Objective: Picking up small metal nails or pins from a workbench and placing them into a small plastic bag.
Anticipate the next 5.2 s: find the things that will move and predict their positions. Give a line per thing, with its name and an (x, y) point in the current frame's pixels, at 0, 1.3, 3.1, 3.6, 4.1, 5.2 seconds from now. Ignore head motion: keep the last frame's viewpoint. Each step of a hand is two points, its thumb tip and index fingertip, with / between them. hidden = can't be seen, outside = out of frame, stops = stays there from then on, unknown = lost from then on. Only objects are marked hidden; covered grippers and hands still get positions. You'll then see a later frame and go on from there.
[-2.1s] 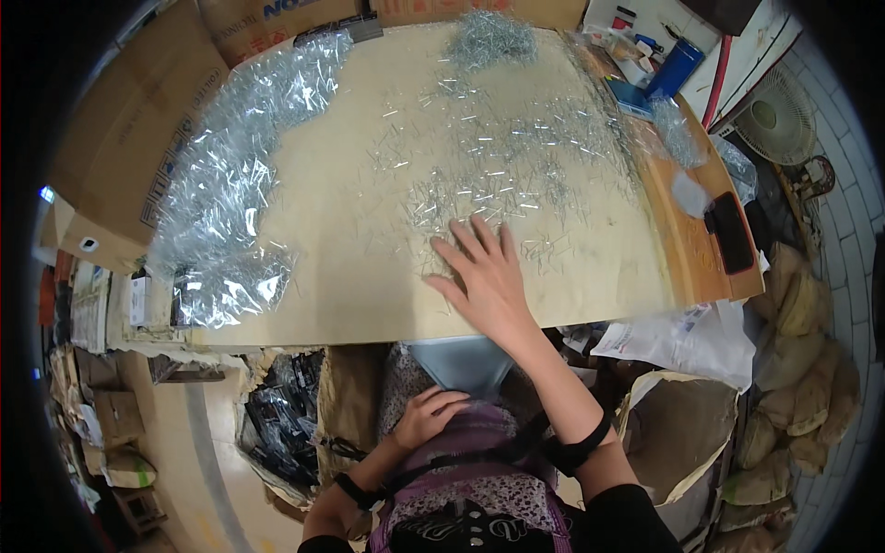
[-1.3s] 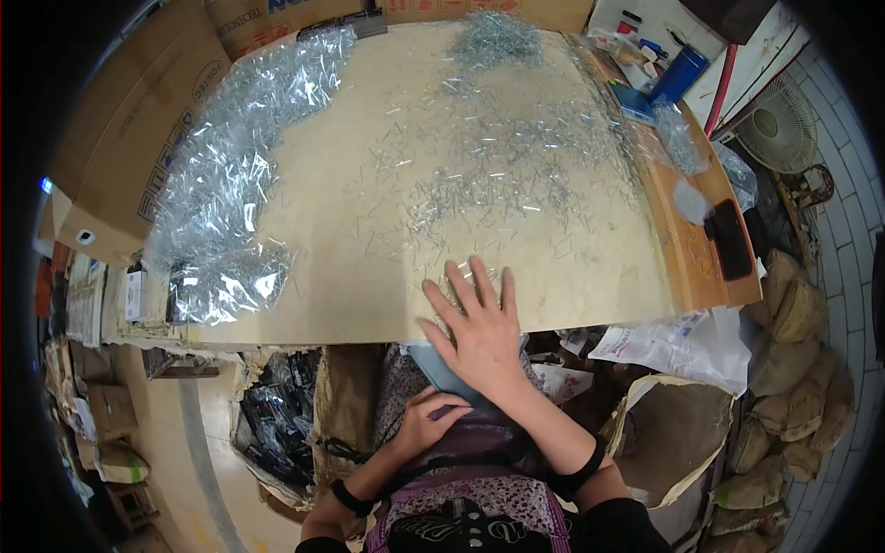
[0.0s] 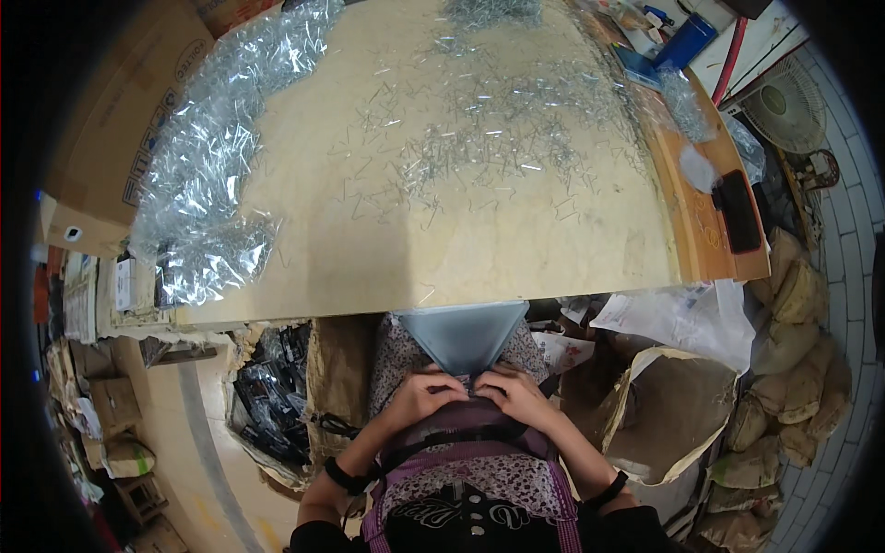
small clear plastic bag: (469, 388) (257, 237) (266, 239) stops
small clear plastic bag: hidden (697, 170) (463, 381) (472, 381) (474, 398) (478, 389)
bunch of small metal nails: hidden (459, 187) (459, 187) (460, 254) (468, 280) (480, 368)
left hand: (459, 398)/(461, 394) (264, 240)/(222, 227) (448, 384)/(449, 377) (461, 381)/(461, 373) (461, 392)/(460, 385) (466, 396)/(465, 389)
right hand: (480, 394)/(478, 387) (681, 182)/(686, 175) (497, 315)/(515, 296) (500, 265)/(467, 241) (444, 355)/(442, 291) (516, 361)/(498, 344)

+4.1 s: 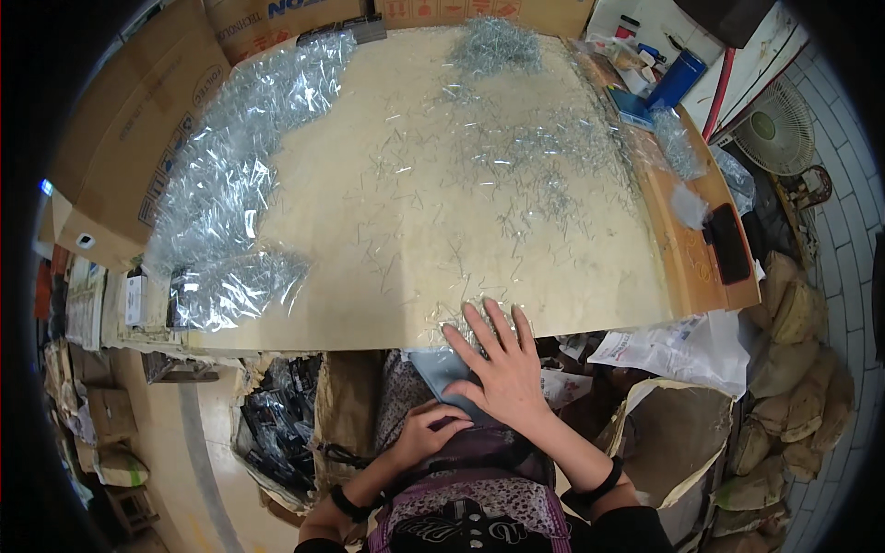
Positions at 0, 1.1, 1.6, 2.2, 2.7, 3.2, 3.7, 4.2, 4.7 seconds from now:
small clear plastic bag: (477, 430) (481, 421) (480, 421) (476, 414) (470, 411) (477, 385) (455, 364) (431, 300) (432, 291)
bunch of small metal nails: (473, 319) (483, 401) (477, 396) hidden hidden hidden hidden hidden hidden
left hand: (465, 424)/(464, 418) (469, 428)/(468, 421) (467, 425)/(467, 419) (462, 421)/(464, 415) (470, 435)/(466, 387) (462, 398)/(465, 381) (450, 375)/(447, 353) (441, 302)/(439, 282) (441, 289)/(433, 268)
right hand: (449, 389)/(449, 330) (517, 395)/(500, 379) (489, 394)/(485, 366) (503, 397)/(504, 384) (492, 414)/(492, 411) (493, 359)/(486, 345) (477, 338)/(476, 330) (452, 268)/(452, 256) (459, 249)/(461, 245)

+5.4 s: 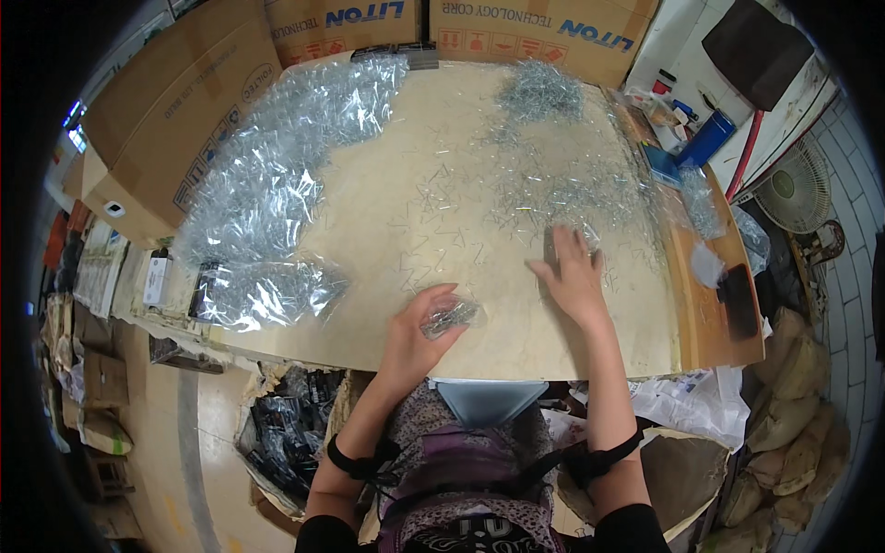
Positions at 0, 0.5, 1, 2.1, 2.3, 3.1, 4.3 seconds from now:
small clear plastic bag: (449, 318) (451, 325) (454, 320) (335, 290) stops
small clear plastic bag: hidden hidden hidden (522, 345) (500, 394) (479, 452) (485, 445)
left hand: (459, 324)/(450, 290) (462, 335)/(446, 285) (455, 324)/(446, 300) (491, 371)/(497, 346) (485, 386)/(491, 380) (463, 453)/(453, 446) (474, 445)/(475, 438)
right hand: (535, 263)/(555, 227) (463, 313)/(468, 304) (487, 306)/(489, 288) (513, 389)/(510, 380) (512, 390)/(524, 368) (496, 448)/(505, 444) (473, 345)/(493, 297)

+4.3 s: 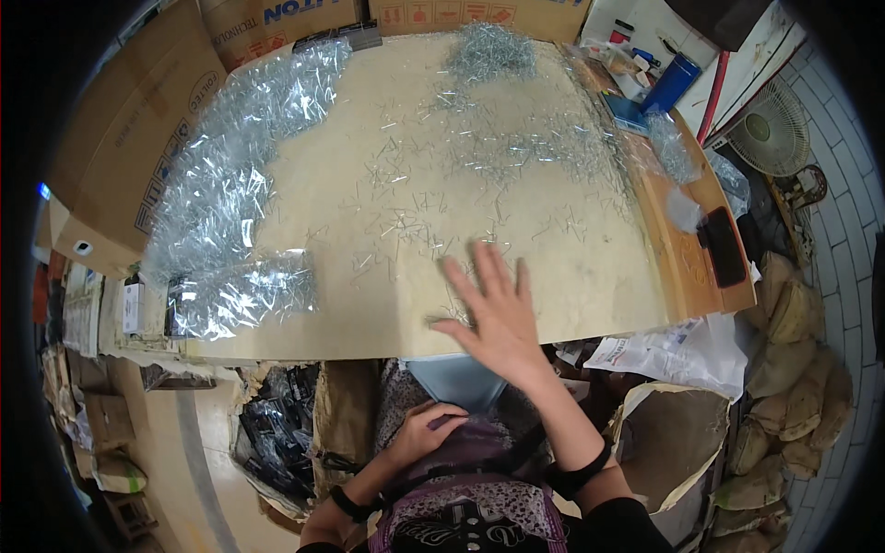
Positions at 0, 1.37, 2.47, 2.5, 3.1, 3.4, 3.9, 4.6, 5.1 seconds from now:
small clear plastic bag: (473, 420) (477, 420) (468, 425) (468, 427) (410, 321) (401, 283) (333, 275) (314, 278) (314, 278)
small clear plastic bag: hidden hidden hidden hidden hidden hidden hidden (681, 211) (566, 351)
bunch of small metal nails: hidden hidden hidden hidden (520, 158) (525, 159) (473, 264) stops
left hand: (462, 421)/(462, 414) (461, 426)/(461, 422) (462, 437)/(462, 432) (461, 441)/(463, 433) (426, 332)/(421, 292) (405, 299)/(386, 263) (340, 280)/(305, 251) (394, 317)/(390, 295) (469, 361)/(460, 316)
right hand: (441, 318)/(456, 265) (477, 319)/(434, 295) (477, 436)/(470, 427) (479, 436)/(471, 429) (480, 290)/(477, 247) (485, 190)/(497, 163) (582, 238)/(569, 215) (668, 226)/(675, 218) (582, 319)/(573, 323)

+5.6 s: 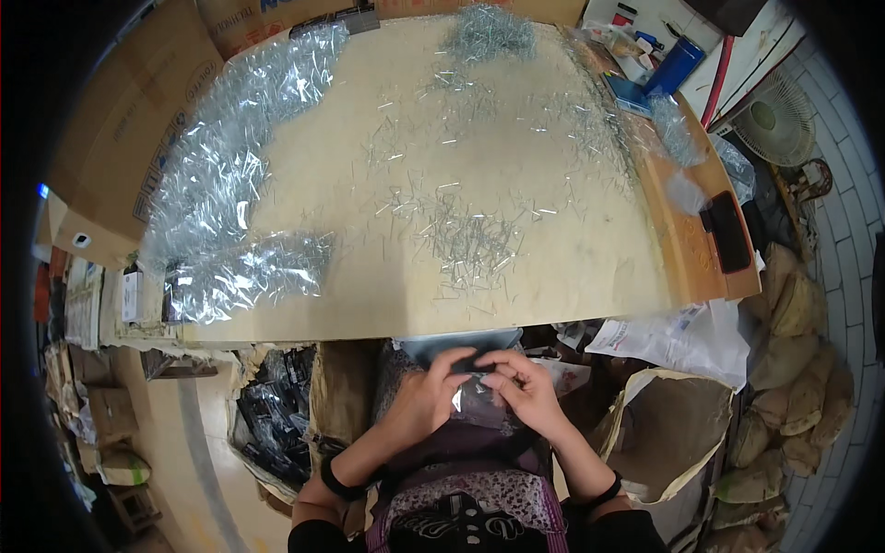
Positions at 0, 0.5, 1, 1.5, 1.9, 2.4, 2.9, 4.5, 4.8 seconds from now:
small clear plastic bag: (474, 395) (464, 404) (471, 411) (473, 417) (473, 407) (472, 407) (468, 413) (357, 258) (314, 252)
bunch of small metal nails: (473, 245) (473, 245) (474, 266) (462, 366) (474, 389) hidden hidden hidden hidden
left hand: (458, 380)/(465, 366) (449, 406)/(441, 397) (459, 409)/(459, 399) (457, 415)/(459, 410) (456, 411)/(458, 406) (457, 412)/(458, 409) (462, 427)/(465, 422) (366, 275)/(334, 236) (311, 266)/(282, 234)
right hand: (486, 379)/(484, 376) (482, 391)/(493, 383) (438, 345)/(446, 270) (475, 377)/(470, 333) (491, 399)/(498, 373) (490, 413)/(488, 401) (479, 420)/(476, 410) (542, 210)/(536, 177) (672, 216)/(676, 212)

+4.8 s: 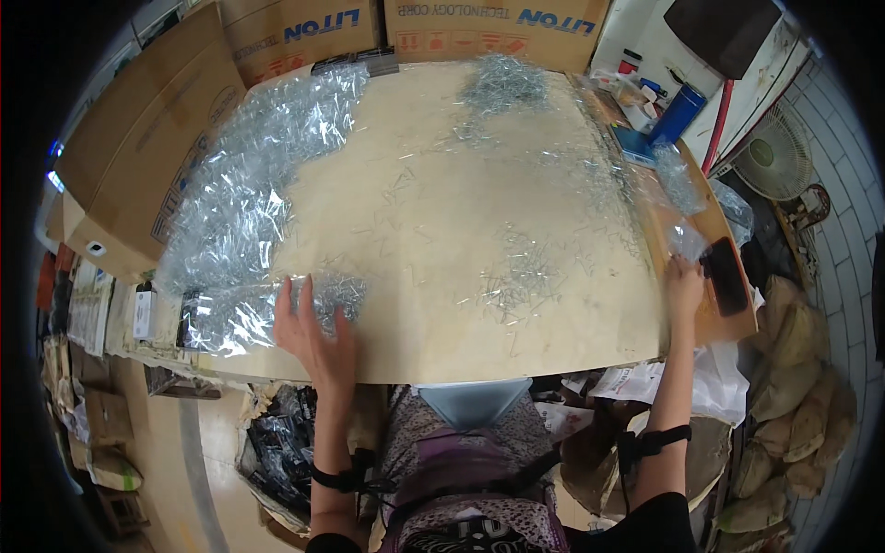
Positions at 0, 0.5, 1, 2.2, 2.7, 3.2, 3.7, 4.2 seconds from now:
small clear plastic bag: (684, 243) (510, 380) (482, 418) (472, 447) (479, 455) stops
bunch of small metal nails: (517, 282) (517, 282) (517, 282) (517, 282) (494, 342) hidden hidden hidden
left hand: (334, 310)/(308, 278) (482, 382)/(481, 353) (464, 419)/(469, 409) (456, 448)/(454, 440) (464, 451)/(466, 445) stops
right hand: (674, 263)/(678, 258) (523, 376)/(526, 370) (492, 415)/(495, 408) (515, 393)/(532, 380) (463, 418)/(464, 351) (494, 325)/(475, 286) (512, 407)/(473, 388) (496, 459)/(492, 438)

